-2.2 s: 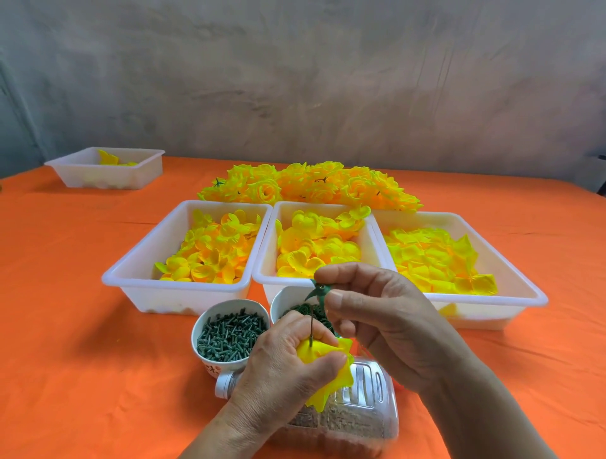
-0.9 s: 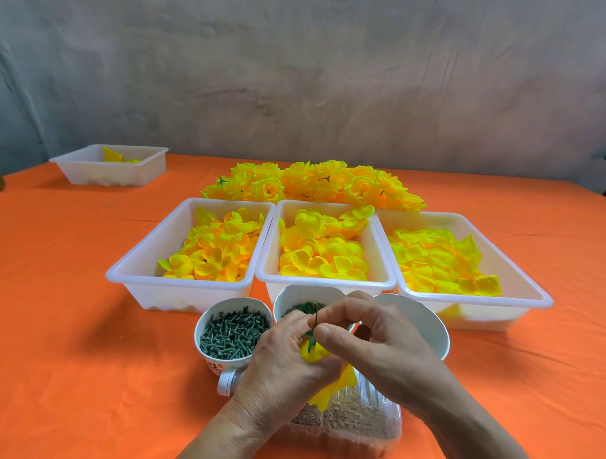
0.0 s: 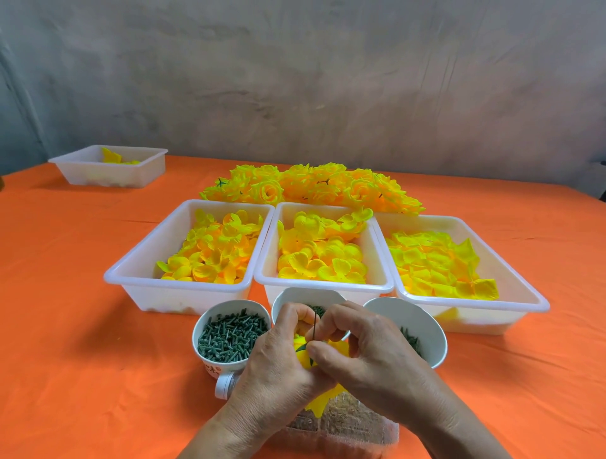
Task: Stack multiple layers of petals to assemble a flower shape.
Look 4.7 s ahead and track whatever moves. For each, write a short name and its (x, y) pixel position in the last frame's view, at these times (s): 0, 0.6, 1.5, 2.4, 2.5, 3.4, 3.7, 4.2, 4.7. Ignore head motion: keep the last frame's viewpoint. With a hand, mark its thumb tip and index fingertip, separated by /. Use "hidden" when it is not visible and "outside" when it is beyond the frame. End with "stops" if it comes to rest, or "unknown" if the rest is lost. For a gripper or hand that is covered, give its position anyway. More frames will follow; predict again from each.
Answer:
yellow fabric rose: (320, 369) (322, 372) (315, 378) (307, 371) (309, 377) (325, 395) (324, 398) (310, 378) (310, 313)
green star-shaped plastic calyx: (307, 349) (307, 351) (312, 354) (309, 352) hidden hidden hidden (304, 358) (313, 291)
left hand: (340, 366)/(317, 324) (342, 372)/(323, 324) (310, 348)/(327, 335) (289, 354)/(319, 303) (317, 358)/(334, 300) (345, 344)/(344, 298) (343, 347)/(343, 301) (322, 314)/(329, 281) (269, 261)/(306, 271)
right hand: (309, 347)/(310, 346) (308, 351)/(312, 351) (318, 349)/(310, 345) (312, 355)/(308, 331) (301, 359)/(302, 345) (307, 362)/(312, 352) (306, 364)/(313, 354) (299, 355)/(301, 347) (307, 282)/(304, 277)

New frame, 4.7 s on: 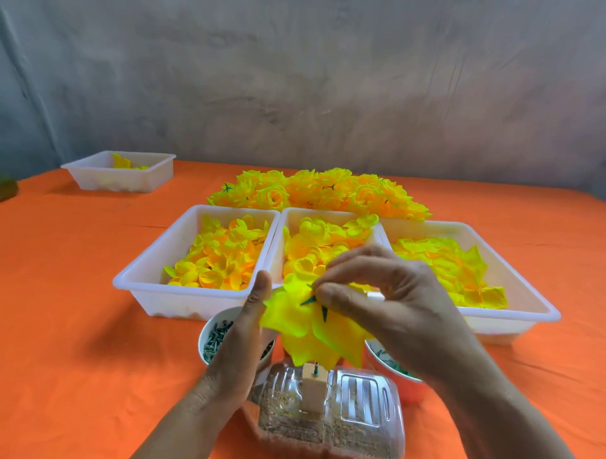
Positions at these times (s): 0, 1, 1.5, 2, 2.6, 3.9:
yellow fabric rose: (314, 324) (354, 264) (345, 277) (358, 270) (367, 270) (358, 261)
left hand: (274, 269)/(311, 279) (327, 243)/(338, 243) (305, 235)/(326, 241) (302, 237)/(321, 250) (319, 243)/(329, 254) (326, 248)/(326, 266)
right hand: (312, 293)/(309, 288) (345, 268)/(331, 260) (340, 286)/(335, 280) (349, 278)/(343, 266) (354, 289)/(350, 273) (348, 274)/(353, 280)

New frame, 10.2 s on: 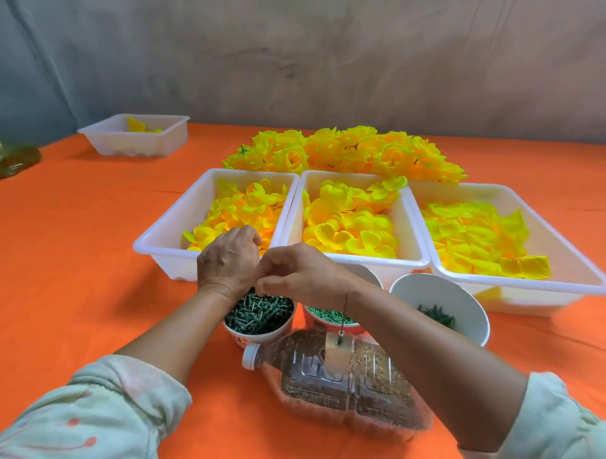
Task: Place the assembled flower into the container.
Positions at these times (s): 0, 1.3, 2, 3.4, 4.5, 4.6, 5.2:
small green plastic peg: hidden (346, 281) (348, 285) (348, 276) (350, 279) (352, 280) (358, 278)
left hand: (256, 239)/(257, 240) (242, 241)/(252, 242) (243, 241)/(253, 241) (244, 239)/(252, 242) (243, 241)/(252, 241) (243, 241)/(253, 241) (248, 237)/(254, 232)
right hand: (262, 286)/(259, 284) (349, 280)/(344, 272) (349, 295)/(340, 279) (347, 284)/(339, 269) (344, 294)/(344, 270) (349, 294)/(344, 270) (363, 277)/(357, 271)

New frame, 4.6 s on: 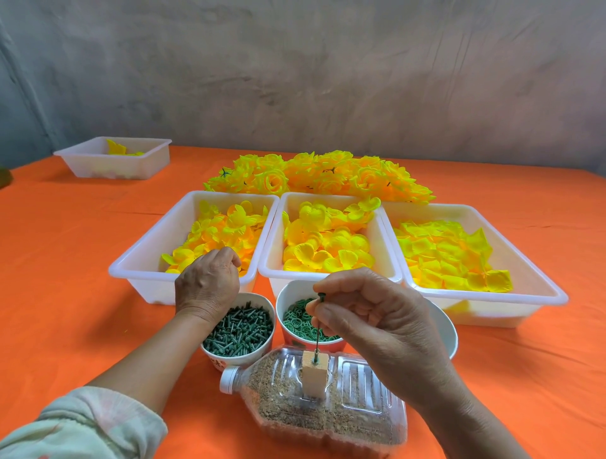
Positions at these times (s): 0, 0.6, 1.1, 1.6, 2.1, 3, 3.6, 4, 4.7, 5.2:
small green plastic peg: (322, 297) (328, 294) (327, 303) (322, 308) (324, 311) (320, 300) (323, 300) (323, 301) (321, 307) (317, 347)
left hand: (223, 262)/(233, 262) (227, 258)/(234, 253) (330, 336)/(336, 325) (325, 322)/(333, 318) (327, 321)/(334, 315) (331, 328)/(331, 319) (325, 328)/(327, 322) (323, 327)/(326, 321) (330, 325)/(327, 325) (284, 321)/(299, 306)
right hand: (320, 310)/(315, 288) (333, 294)/(328, 288) (331, 298)/(331, 303) (327, 305)/(327, 313) (329, 316)/(333, 317) (314, 322)/(309, 311) (314, 319)/(309, 308) (319, 317)/(309, 310) (315, 324)/(309, 311) (325, 352)/(308, 322)

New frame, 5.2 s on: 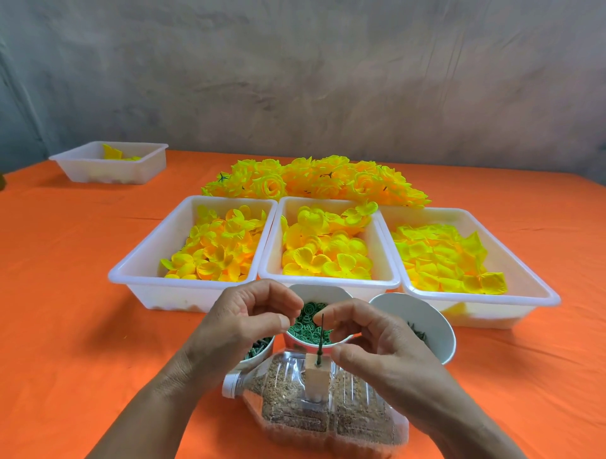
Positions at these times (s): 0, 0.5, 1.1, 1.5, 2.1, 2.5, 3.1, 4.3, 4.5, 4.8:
yellow four-lobed petal layer: hidden hidden hidden hidden hidden hidden (269, 227) (326, 313) stops
left hand: (287, 324)/(301, 310) (279, 322)/(293, 311) (254, 302)/(265, 290) (215, 263)/(224, 252) (245, 253)/(249, 236) (241, 227)/(241, 218) (263, 235)/(277, 218) (328, 331)/(345, 303) stops
right hand: (329, 355)/(312, 325) (314, 354)/(315, 364) (346, 267)/(335, 268) (337, 260)/(343, 276) (339, 270)/(347, 278) (341, 267)/(348, 279) stops

